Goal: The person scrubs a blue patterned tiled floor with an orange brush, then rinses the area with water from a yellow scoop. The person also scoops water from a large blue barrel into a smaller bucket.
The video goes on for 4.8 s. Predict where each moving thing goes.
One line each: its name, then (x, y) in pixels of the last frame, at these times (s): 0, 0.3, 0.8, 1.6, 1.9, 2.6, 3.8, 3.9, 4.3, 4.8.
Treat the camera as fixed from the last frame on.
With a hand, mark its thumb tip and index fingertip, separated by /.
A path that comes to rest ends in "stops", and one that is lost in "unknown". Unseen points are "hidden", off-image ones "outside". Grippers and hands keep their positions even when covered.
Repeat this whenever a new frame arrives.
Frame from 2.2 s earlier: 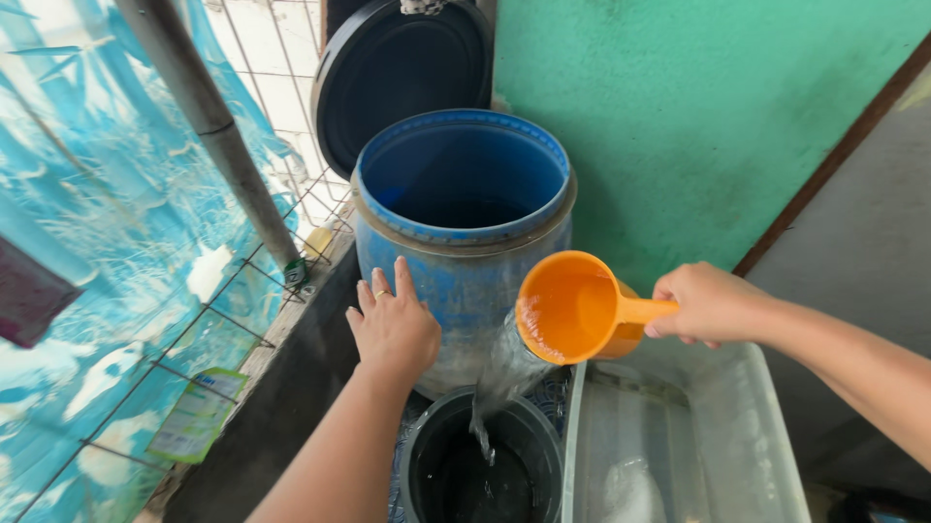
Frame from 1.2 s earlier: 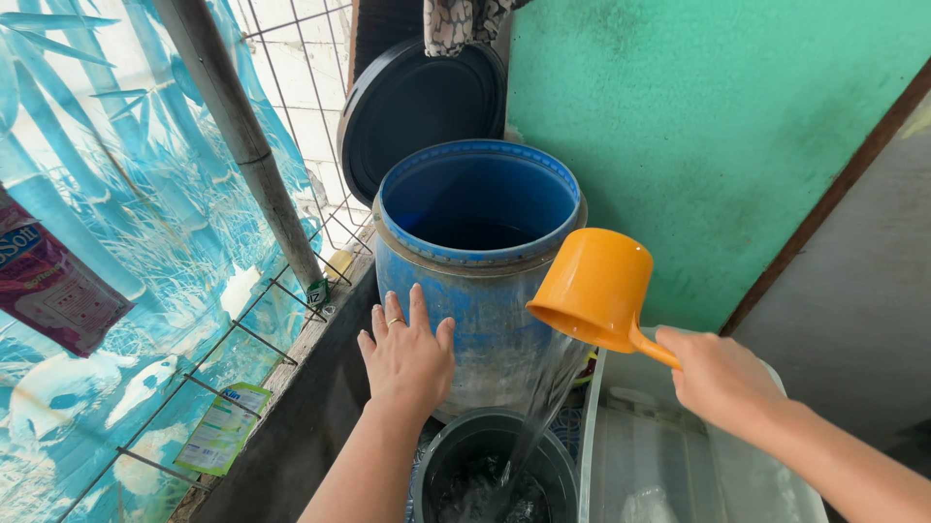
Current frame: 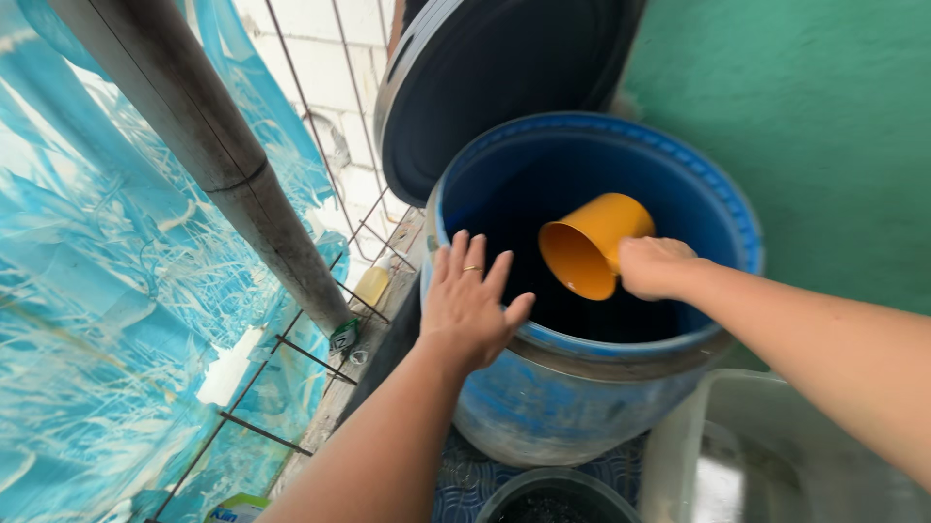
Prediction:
orange plastic water scoop: (595, 245) (612, 264) (552, 295) (650, 170) (790, 231) (897, 399) (675, 152) (651, 162) (599, 228) (577, 264)
left hand: (530, 292)/(505, 246) (525, 288)/(521, 261) (519, 280)/(516, 234) (538, 254)/(506, 225) (570, 314)/(524, 259) (672, 408)/(620, 324) (576, 262)/(543, 206) (568, 258)/(537, 204) (538, 269)/(528, 231) (526, 265)/(513, 231)
right hand: (637, 270)/(631, 264) (638, 295)/(633, 295) (574, 314)/(583, 314) (754, 223)/(762, 227) outside outside (723, 222)/(731, 207) (699, 220)/(704, 208) (630, 252)/(626, 250) (578, 303)/(582, 300)

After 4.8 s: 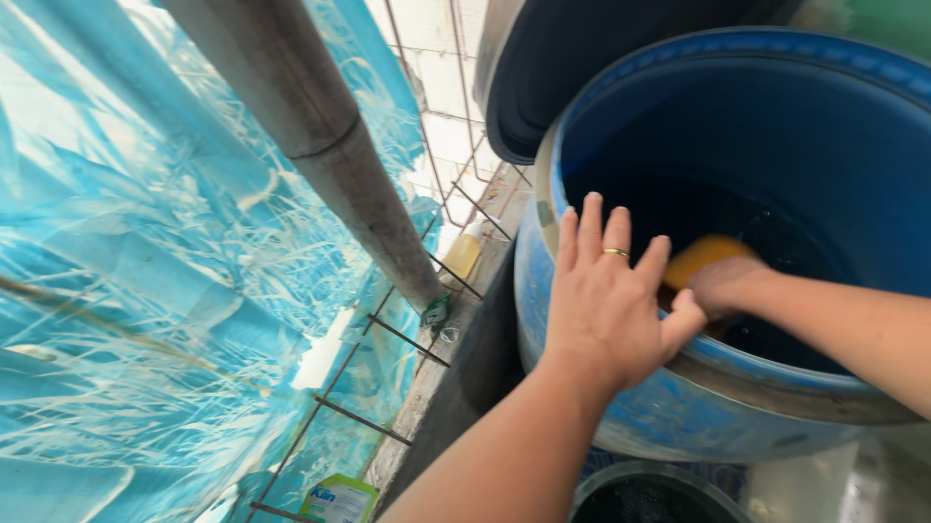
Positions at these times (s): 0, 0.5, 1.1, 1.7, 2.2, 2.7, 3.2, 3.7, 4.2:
orange plastic water scoop: (704, 261) (630, 260) (838, 114) outside outside outside (857, 166) (726, 238) (653, 285)
left hand: (687, 295)/(659, 234) (654, 285)/(626, 234) (688, 255)/(663, 187) (847, 366)/(777, 267) (833, 374)/(764, 272) (822, 365)/(741, 268) (775, 324)/(724, 243) (676, 313)/(666, 251) (656, 296)/(667, 238)
right hand: (704, 315)/(706, 309) (685, 294)/(687, 290) outside outside outside outside outside (775, 254)/(767, 258) (665, 308)/(686, 310)

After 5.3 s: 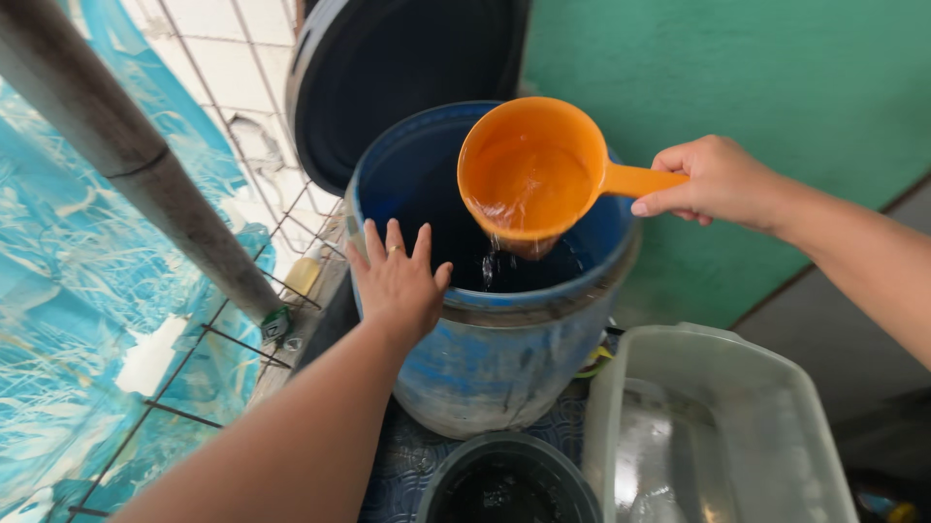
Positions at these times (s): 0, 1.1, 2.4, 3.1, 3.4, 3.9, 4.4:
orange plastic water scoop: (534, 174) (561, 208) (501, 272) (404, 270) (420, 246) (506, 192) (557, 201)
left hand: (446, 265)/(423, 222) (466, 297)/(438, 245) (404, 297)/(404, 268) (378, 291)/(379, 277) (400, 302)/(400, 296) (412, 268)/(406, 231) (423, 284)/(392, 246)
right hand: (639, 210)/(662, 210) (689, 293)/(710, 285) (522, 286)/(523, 291) (444, 296)/(448, 292) (477, 273)/(479, 272) (588, 243)/(602, 241) (661, 279)/(678, 274)

